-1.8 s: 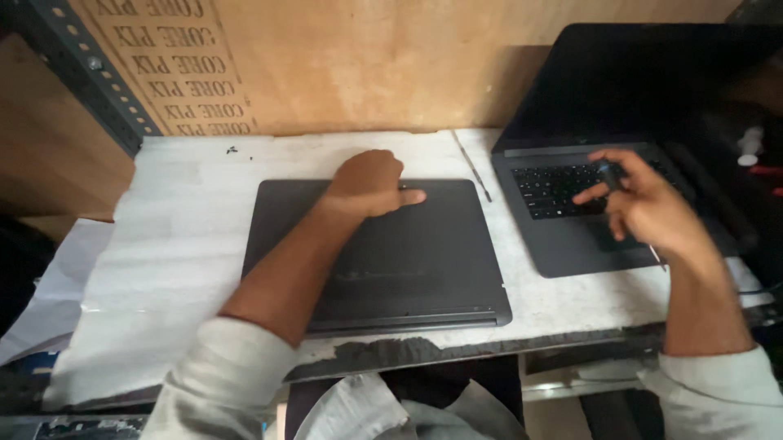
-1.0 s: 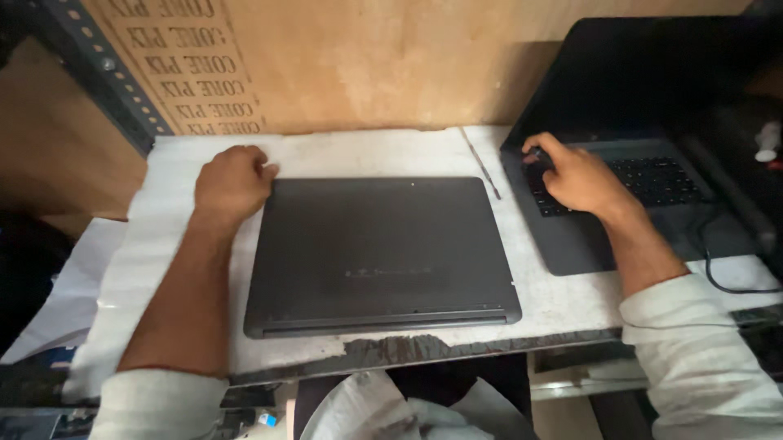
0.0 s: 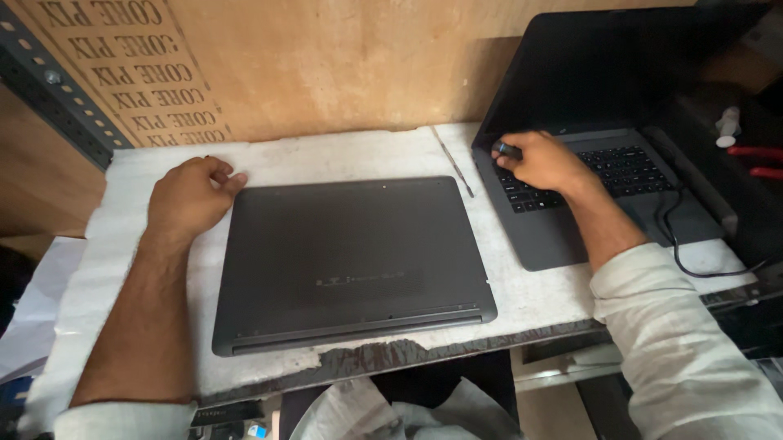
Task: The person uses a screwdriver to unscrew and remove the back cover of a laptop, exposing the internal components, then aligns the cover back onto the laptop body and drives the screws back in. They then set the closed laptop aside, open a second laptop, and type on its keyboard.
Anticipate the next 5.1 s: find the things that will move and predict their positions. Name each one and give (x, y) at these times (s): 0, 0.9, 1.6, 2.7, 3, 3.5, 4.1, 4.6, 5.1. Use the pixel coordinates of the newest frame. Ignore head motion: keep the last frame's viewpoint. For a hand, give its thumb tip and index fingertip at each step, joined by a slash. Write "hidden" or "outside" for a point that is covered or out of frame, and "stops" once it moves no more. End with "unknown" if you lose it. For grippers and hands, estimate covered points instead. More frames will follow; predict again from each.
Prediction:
left hand: (243, 178)/(226, 178) (245, 183)/(229, 178) (223, 171)/(221, 171) (230, 160)/(224, 154) (236, 166)/(236, 163) (240, 185)/(240, 182) (237, 182)/(232, 185) (239, 182)/(233, 187) (239, 188)/(232, 191)

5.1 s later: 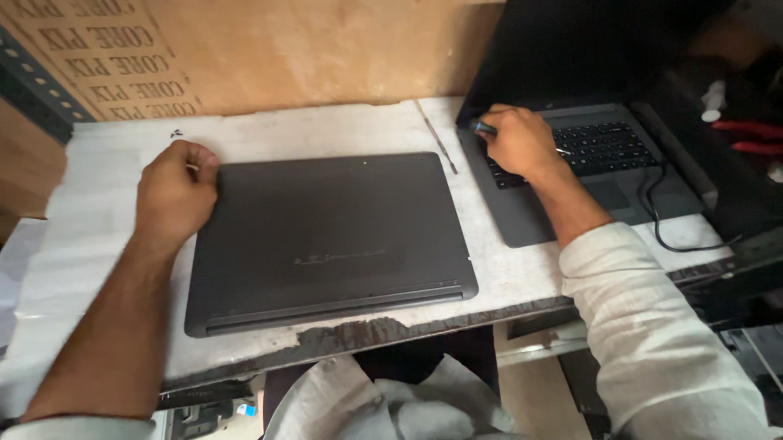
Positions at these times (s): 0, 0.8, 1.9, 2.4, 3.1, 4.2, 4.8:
dark green screwdriver with blue ring: (488, 130) (517, 132) (493, 135) (458, 81) (302, 88) (327, 79) (352, 90)
left hand: (214, 161)/(207, 164) (193, 154)/(193, 163) (242, 164)/(233, 162) (280, 169)/(273, 164) (256, 151)/(253, 145) (283, 156)/(278, 151) (239, 157)/(217, 167)
right hand: (482, 131)/(480, 128) (510, 140)/(506, 125) (495, 146)/(484, 135) (439, 95)/(436, 90) (288, 86)/(308, 35) (306, 107)/(331, 21) (335, 86)/(378, 51)

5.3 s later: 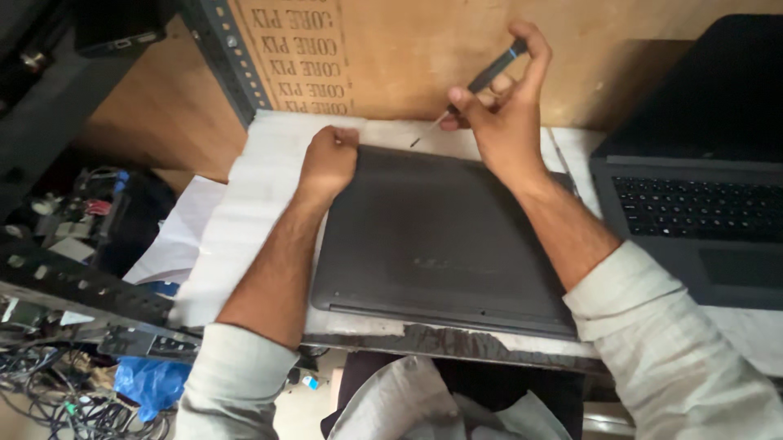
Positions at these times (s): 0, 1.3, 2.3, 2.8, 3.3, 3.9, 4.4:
closed gray HP laptop: (450, 242) (439, 231) (435, 229) (434, 234) (430, 237) (434, 235) (439, 235)
dark green screwdriver with blue ring: (477, 86) (371, 32) (349, 34) (345, 37) (355, 34) (358, 31) (358, 48)
left hand: (353, 129)/(348, 138) (336, 99)/(341, 101) (337, 102)/(341, 99) (351, 117)/(339, 96) (354, 117)/(342, 95) (345, 119)/(354, 111) (342, 120)/(357, 116)
right hand: (456, 91)/(515, 30) (358, 50)/outside (342, 67)/outside (349, 72)/outside (350, 66)/outside (349, 61)/outside (349, 80)/outside

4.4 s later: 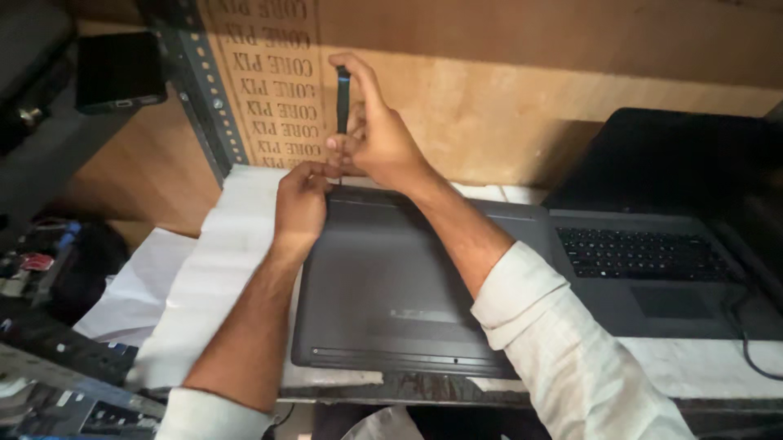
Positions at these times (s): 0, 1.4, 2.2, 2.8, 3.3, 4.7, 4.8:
dark green screwdriver with blue ring: (343, 120) (555, 182) (473, 391) (472, 387) (519, 306) (521, 188) (512, 182)
left hand: (320, 178)/(335, 175) (328, 178)/(337, 181) (344, 204)/(340, 210) (357, 212)/(344, 219) (379, 208)/(342, 217) (375, 200)/(336, 208) (376, 200)/(337, 206)
right hand: (333, 145)/(341, 67) (542, 194)/(529, 189) (492, 392)/(466, 353) (486, 379)/(464, 353) (514, 312)/(502, 290) (513, 185)/(524, 172) (498, 188)/(530, 148)

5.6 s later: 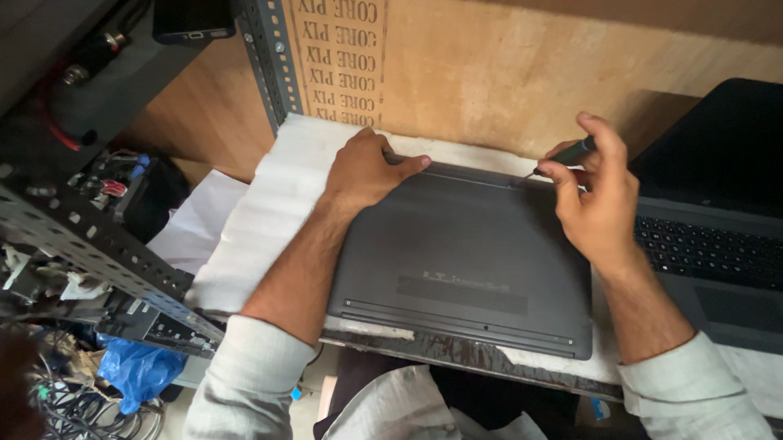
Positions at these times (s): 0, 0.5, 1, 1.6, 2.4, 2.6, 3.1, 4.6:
closed gray HP laptop: (465, 254) (465, 254) (464, 254) (463, 253) (466, 247) (463, 237) (418, 181) (419, 266)
dark green screwdriver with blue ring: (563, 156) (553, 149) (560, 146) (662, 196) (602, 240) (606, 233) (582, 164) (539, 197)
left hand: (427, 164)/(387, 168) (428, 163)/(388, 166) (428, 165)/(389, 167) (427, 165)/(388, 166) (426, 157)/(386, 161) (419, 144)/(374, 146) (358, 87)/(298, 72) (361, 360)/(353, 306)
right hand: (549, 161)/(585, 116) (541, 159)/(568, 113) (545, 151)/(582, 115) (642, 217)/(676, 166) (578, 248)/(580, 247) (580, 240)/(578, 234) (549, 174)/(554, 169) (519, 169)/(520, 179)

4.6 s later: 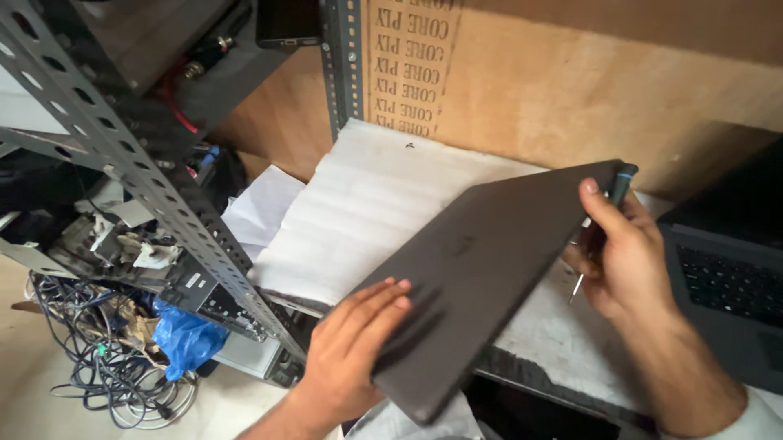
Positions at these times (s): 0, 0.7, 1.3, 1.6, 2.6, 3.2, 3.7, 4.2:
closed gray HP laptop: (477, 269) (388, 207) (343, 169) (345, 171) (343, 156) (352, 152) (372, 181) (392, 214)
dark green screwdriver with blue ring: (608, 214) (505, 138) (592, 181) (440, 160) (406, 137) (408, 136) (492, 130) (508, 154)
left hand: (409, 356)/(410, 299) (360, 304)/(363, 266) (301, 257)/(288, 230) (303, 260)/(292, 233) (313, 239)/(292, 209) (317, 239)/(313, 200) (344, 274)/(363, 229) (386, 291)/(404, 270)
right hand: (589, 183)/(589, 194) (498, 102)/(485, 111) (598, 204)/(587, 195) (454, 173)/(440, 161) (419, 142)/(419, 137) (422, 141)/(417, 138) (487, 154)/(494, 155) (507, 174)/(510, 167)

